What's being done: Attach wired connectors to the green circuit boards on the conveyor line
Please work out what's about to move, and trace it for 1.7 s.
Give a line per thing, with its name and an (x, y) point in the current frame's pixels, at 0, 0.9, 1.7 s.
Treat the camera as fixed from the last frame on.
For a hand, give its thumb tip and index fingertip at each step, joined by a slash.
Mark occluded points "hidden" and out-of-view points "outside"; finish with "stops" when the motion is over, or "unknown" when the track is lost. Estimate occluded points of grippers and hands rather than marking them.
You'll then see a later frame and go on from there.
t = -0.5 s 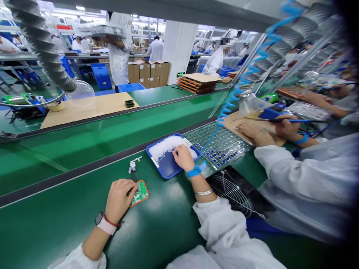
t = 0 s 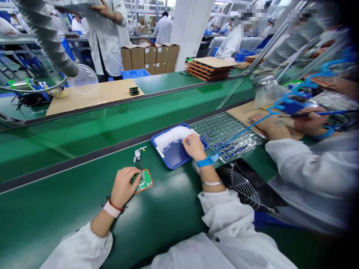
small white plastic connector piece: (183, 141) (142, 170) (141, 173)
right hand: (184, 141)/(183, 143) (145, 170)/(145, 174) (144, 174)/(145, 177)

